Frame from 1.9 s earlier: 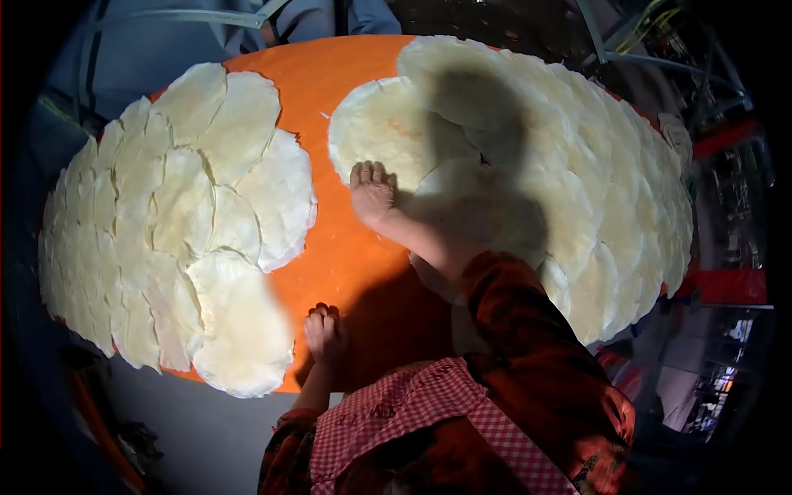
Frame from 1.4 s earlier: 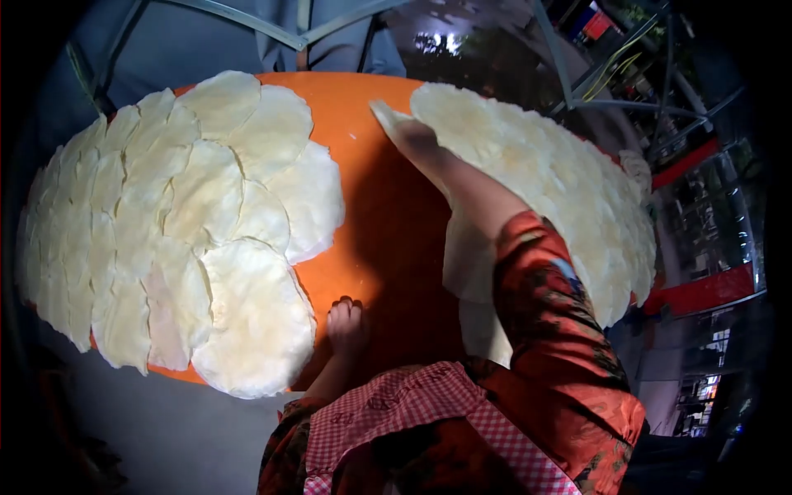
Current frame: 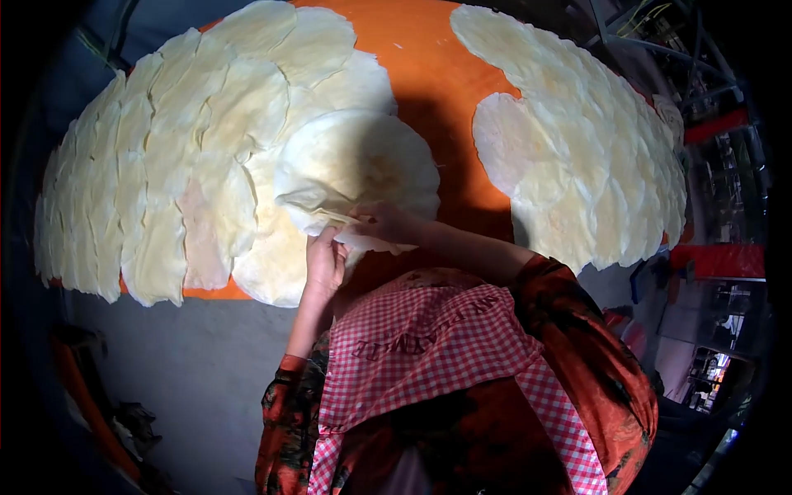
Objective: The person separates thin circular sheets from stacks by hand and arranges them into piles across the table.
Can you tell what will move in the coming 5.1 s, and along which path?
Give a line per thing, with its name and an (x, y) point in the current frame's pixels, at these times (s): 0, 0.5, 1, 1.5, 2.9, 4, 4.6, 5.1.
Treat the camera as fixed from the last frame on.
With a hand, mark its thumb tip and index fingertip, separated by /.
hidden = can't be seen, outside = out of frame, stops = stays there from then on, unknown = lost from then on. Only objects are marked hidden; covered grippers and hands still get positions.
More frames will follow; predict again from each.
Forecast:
thin round pale sheet with browned spot: (359, 176) (369, 173) (416, 109) (534, 148) (475, 89) stops
stack of thin round pale sheets: (272, 254) (272, 254) hidden hidden (292, 213) (146, 242) (167, 235) (144, 244)
thin round pale sheet: hidden hidden (333, 195) (352, 184) hidden hidden hidden hidden
left hand: (335, 226)/(335, 213) (337, 212)/(340, 209) (296, 238)/(296, 232) (307, 228)/(305, 221) (285, 284)/(288, 280) (179, 317)/(190, 314) (158, 305)/(160, 296) (130, 298)/(132, 288)
right hand: (353, 229)/(349, 220) (348, 226)/(350, 224) (460, 116)/(455, 119) (496, 175)/(505, 154) (335, 273)/(312, 257) (95, 232)/(92, 234) (118, 269)/(113, 272) (115, 238)/(111, 238)

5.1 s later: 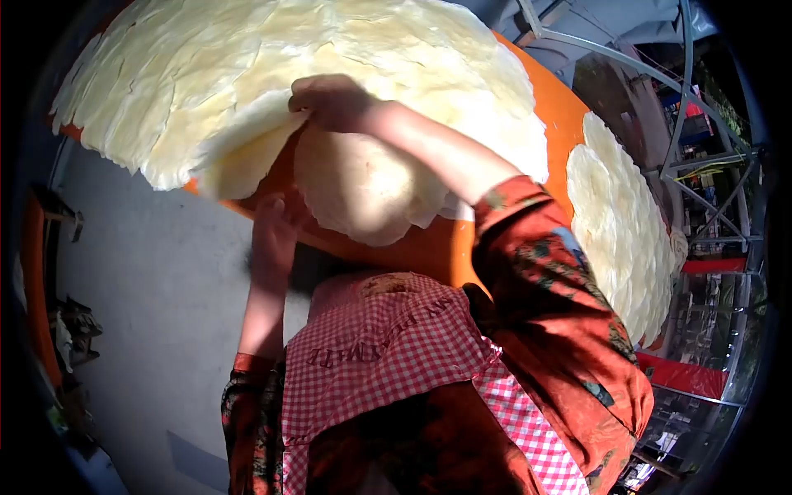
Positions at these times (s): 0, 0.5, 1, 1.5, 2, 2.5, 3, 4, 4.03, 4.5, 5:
stack of thin round pale sheets: (254, 148) (380, 174) (446, 144) (473, 149) (555, 153) (530, 40) (479, 94) (537, 36) (533, 46) (515, 80) (533, 18)
left hand: (278, 206)/(286, 196) (347, 229)/(347, 222) (413, 227)/(411, 217) (413, 220)/(411, 215) (424, 208)/(430, 212) (419, 133)/(441, 145) (433, 163)/(426, 155) (438, 172)/(435, 163) (437, 172)/(434, 163) (432, 167)/(432, 155) (423, 167)/(421, 157)
right hand: (310, 119)/(302, 115) (442, 178)/(444, 164) (492, 153)/(493, 147) (513, 162)/(508, 161) (567, 129)/(558, 116) (589, 43)/(580, 33) (520, 121)/(526, 124) (574, 62)/(571, 57) (568, 74)/(565, 70) (551, 88)/(545, 90) outside

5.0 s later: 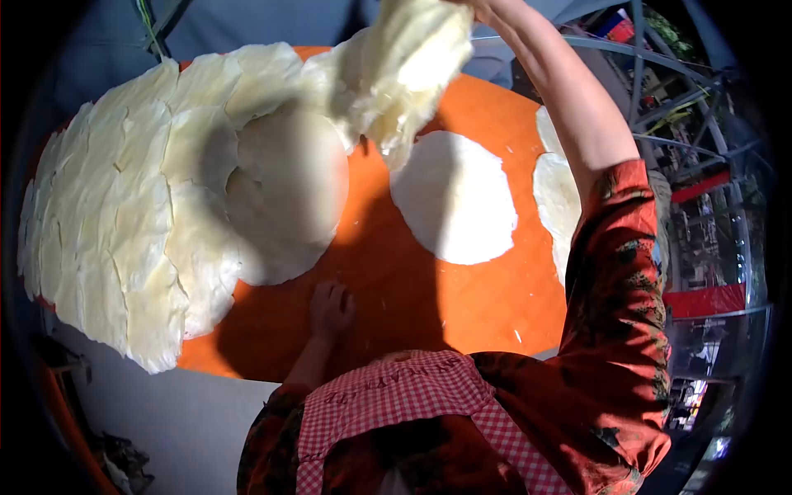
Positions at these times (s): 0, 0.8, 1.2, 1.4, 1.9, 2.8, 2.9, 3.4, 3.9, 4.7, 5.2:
stack of thin round pale sheets: (411, 68) (380, 278) (385, 273) (386, 276) (396, 280) (393, 280) (390, 280) (385, 277) (382, 281) (398, 301) (396, 300)
left hand: (349, 297)/(344, 289) (289, 297)/(319, 280) (326, 307)/(328, 291) (325, 308)/(327, 291) (364, 323)/(366, 313) (349, 315)/(350, 307) (340, 316)/(340, 309) (340, 315)/(344, 311) (339, 318)/(346, 311) (387, 266)/(390, 251) (325, 324)/(369, 321)
right hand: outside/(444, 2) (446, 299)/(446, 289) (460, 288)/(475, 277) (375, 333)/(372, 319) (381, 330)/(377, 323) (404, 283)/(400, 265) (447, 228)/(440, 223) (393, 292)/(386, 284) (369, 331)/(367, 306) (465, 294)/(462, 291) (375, 352)/(372, 330)

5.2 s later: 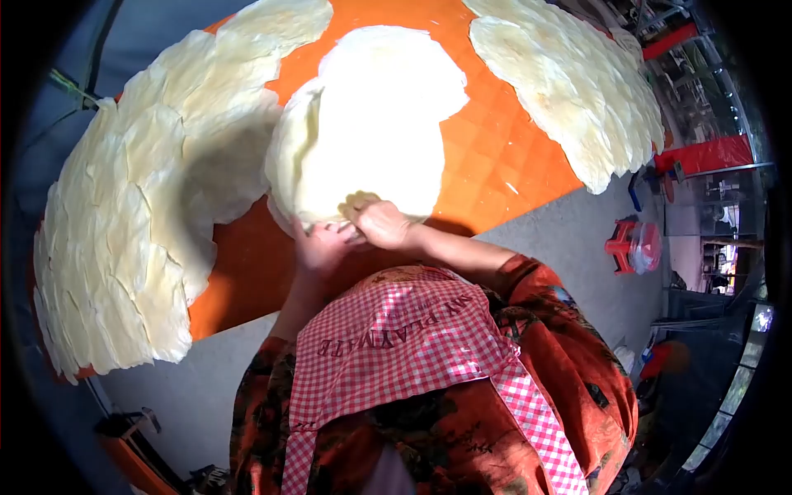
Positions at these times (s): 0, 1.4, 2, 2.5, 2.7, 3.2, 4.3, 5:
stack of thin round pale sheets: (356, 161) (371, 147) (350, 177) (358, 157) (355, 163) (350, 164) stops
left hand: (294, 209)/(338, 191) (323, 131)/(316, 105) (275, 139)/(271, 132) (314, 202)/(348, 185) (335, 215)/(359, 198) (354, 227)/(361, 211) (323, 239)/(321, 234) (320, 226)/(325, 217)
right hand: (359, 227)/(347, 203) (605, 189)/(597, 176) (569, 96)/(567, 91) (371, 205)/(357, 186) (382, 231)/(369, 198) (371, 224)/(363, 197) (375, 196)/(371, 193) (364, 202)/(354, 194)

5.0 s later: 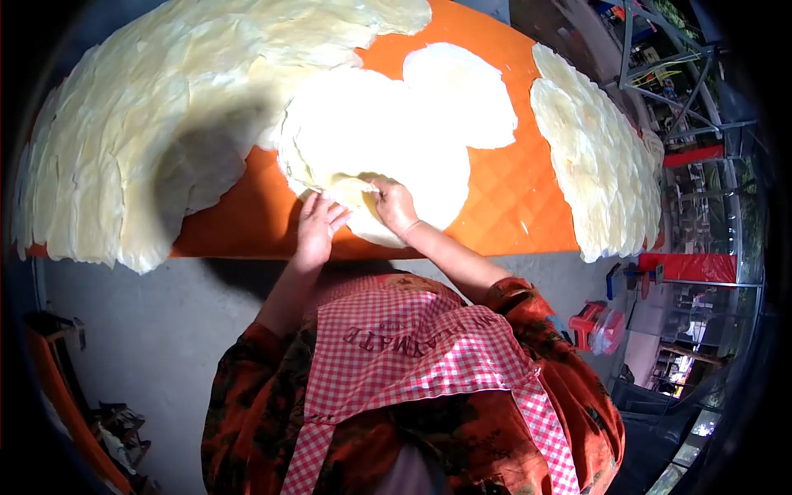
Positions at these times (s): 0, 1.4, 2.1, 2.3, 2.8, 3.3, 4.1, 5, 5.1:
stack of thin round pale sheets: (371, 151) (372, 149) (373, 150) (373, 149) (366, 153) (371, 148) (380, 165) (392, 158) (391, 158)
left hand: (324, 194)/(331, 189) (341, 201)/(334, 183) (341, 203)/(336, 187) (330, 199)/(328, 188) (327, 200)/(327, 192) (331, 194)/(331, 184) (316, 189)/(320, 190) (367, 223)/(366, 215) (367, 222)/(366, 214)
right hand: (375, 189)/(368, 177) (349, 212)/(352, 180) (354, 191)/(354, 172) (357, 193)/(352, 177) (414, 80)/(407, 71) (363, 193)/(352, 177) (395, 112)/(386, 94) (398, 230)/(391, 209) (393, 232)/(388, 211)

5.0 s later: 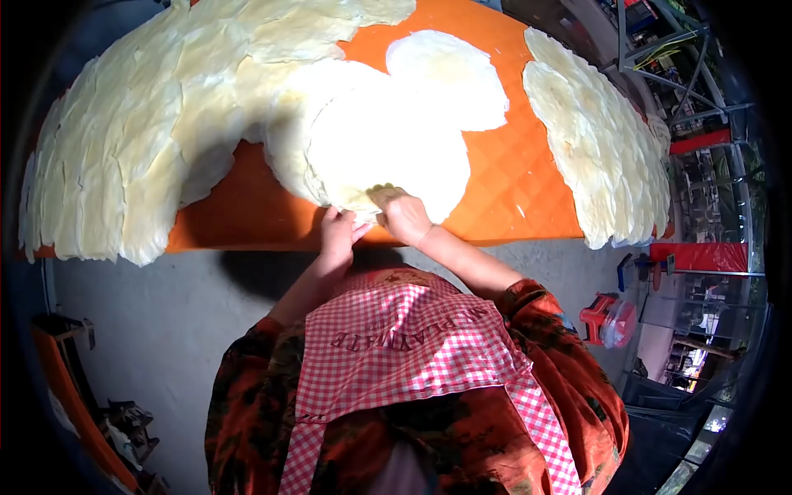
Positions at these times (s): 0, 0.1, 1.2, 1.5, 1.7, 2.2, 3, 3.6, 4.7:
stack of thin round pale sheets: (375, 142) (374, 142) (355, 136) (353, 136) (348, 132) stops
left hand: (353, 209)/(352, 201) (352, 208)/(353, 200) (321, 185)/(322, 185) (321, 179)/(336, 176) (309, 170)/(316, 167) (303, 195)/(296, 190) (310, 184)/(308, 179) (318, 186)/(314, 176) (324, 181)/(320, 177)
right hand: (383, 214)/(375, 193) (377, 216)/(371, 194) (361, 186)/(360, 169) (356, 209)/(359, 176) (379, 146)/(387, 138) (349, 176)/(343, 162) (358, 158)/(355, 145) (346, 167)/(342, 155) (344, 153)/(346, 134)

